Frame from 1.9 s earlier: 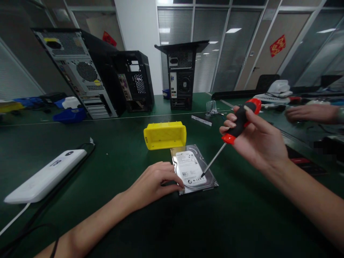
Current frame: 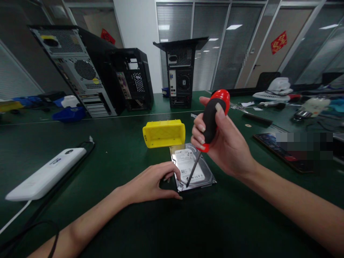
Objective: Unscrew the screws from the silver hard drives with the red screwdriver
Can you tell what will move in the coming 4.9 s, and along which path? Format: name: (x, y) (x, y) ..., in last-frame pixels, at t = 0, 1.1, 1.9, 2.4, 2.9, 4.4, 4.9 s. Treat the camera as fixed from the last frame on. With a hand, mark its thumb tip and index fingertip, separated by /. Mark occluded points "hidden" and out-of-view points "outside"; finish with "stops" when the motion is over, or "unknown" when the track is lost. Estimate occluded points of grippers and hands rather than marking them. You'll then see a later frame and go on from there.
red and black screwdriver: (206, 140) (188, 143) (186, 144) (186, 143) (186, 144) (181, 143) (195, 137)
left hand: (181, 198)/(179, 181) (184, 197)/(177, 183) (184, 202)/(176, 185) (184, 202)/(176, 185) (183, 202)/(176, 185) (182, 185)/(183, 186) (179, 185)/(182, 185)
right hand: (215, 108)/(202, 101) (196, 111)/(186, 117) (204, 101)/(177, 118) (207, 96)/(177, 121) (203, 97)/(176, 118) (190, 102)/(168, 119) (213, 91)/(184, 112)

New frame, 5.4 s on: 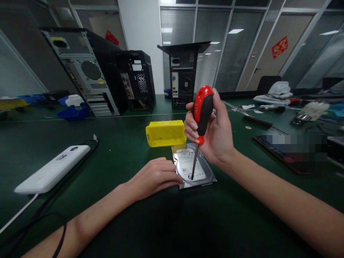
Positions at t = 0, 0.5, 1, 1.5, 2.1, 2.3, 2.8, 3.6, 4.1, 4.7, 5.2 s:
red and black screwdriver: (201, 132) (200, 133) (194, 133) (197, 138) (192, 138) (191, 139) (190, 140) (188, 141) stops
left hand: (181, 183)/(184, 184) (180, 182)/(183, 180) (181, 184)/(183, 182) (180, 188)/(182, 180) (183, 194)/(180, 179) stops
right hand: (219, 88)/(190, 109) (213, 91)/(188, 111) (202, 95)/(191, 112) (200, 101)/(188, 108) (207, 100)/(182, 110) (205, 101)/(180, 110) (201, 104)/(180, 108) (186, 111)/(188, 120) (185, 114)/(182, 123) (201, 102)/(179, 121) unknown

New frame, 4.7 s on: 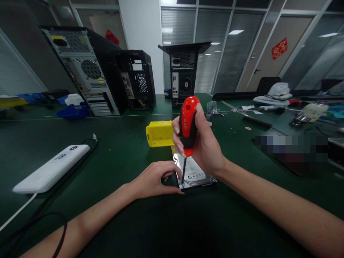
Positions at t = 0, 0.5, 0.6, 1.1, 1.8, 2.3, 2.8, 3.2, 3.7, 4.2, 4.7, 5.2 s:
left hand: (183, 195)/(179, 180) (183, 194)/(180, 180) (183, 194)/(180, 180) (183, 194)/(180, 180) (183, 195)/(179, 180) (183, 195)/(179, 180) (183, 196)/(180, 180) (182, 195)/(179, 180) (182, 194)/(175, 183) (183, 193)/(175, 186) stops

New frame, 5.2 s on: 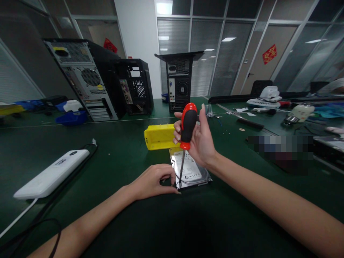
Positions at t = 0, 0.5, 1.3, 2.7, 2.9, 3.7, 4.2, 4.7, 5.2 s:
red and black screwdriver: (185, 143) (187, 142) (190, 144) (223, 165) (222, 165) (222, 166) (222, 166) (220, 165) (227, 164)
left hand: (180, 194)/(173, 186) (180, 194)/(173, 187) (180, 194)/(174, 186) (179, 182)/(178, 181) (179, 181)/(178, 180) (181, 184)/(180, 183) (181, 183)/(181, 182) (178, 194)/(180, 182) (180, 196)/(180, 183)
right hand: (203, 106)/(178, 120) (197, 109)/(184, 120) (196, 113)/(191, 125) (221, 142)/(218, 145) (221, 142)/(218, 145) (220, 143)/(217, 145) (220, 142)/(216, 146) (219, 141)/(214, 143) (228, 140)/(212, 138)

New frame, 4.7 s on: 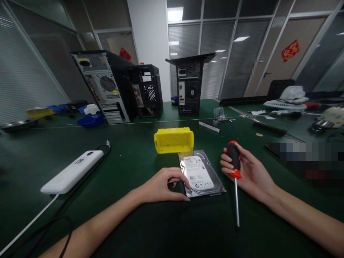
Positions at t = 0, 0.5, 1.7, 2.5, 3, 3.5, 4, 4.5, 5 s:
red and black screwdriver: (235, 174) (245, 175) (207, 152) (200, 151) (198, 149) (196, 149) (197, 149) (199, 150) (200, 149)
right hand: (234, 148)/(229, 150) (247, 147)/(226, 144) (216, 133)/(207, 124) (194, 138)/(205, 127) (202, 133)/(202, 118) (201, 126)/(195, 125) (200, 125)/(195, 126) (188, 134)/(197, 132) (191, 132)/(197, 129)

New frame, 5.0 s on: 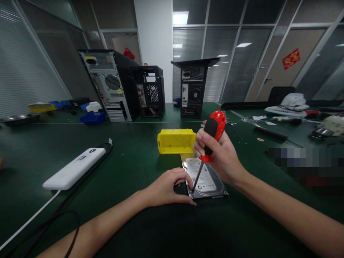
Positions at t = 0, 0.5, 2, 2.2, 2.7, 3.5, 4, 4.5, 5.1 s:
right hand: (199, 134)/(204, 131) (205, 130)/(202, 123) (207, 133)/(201, 121) (199, 141)/(204, 134) (204, 134)/(202, 136) (206, 131)/(199, 133) (200, 134)/(198, 135) (197, 138)/(198, 136) (200, 135)/(196, 135)

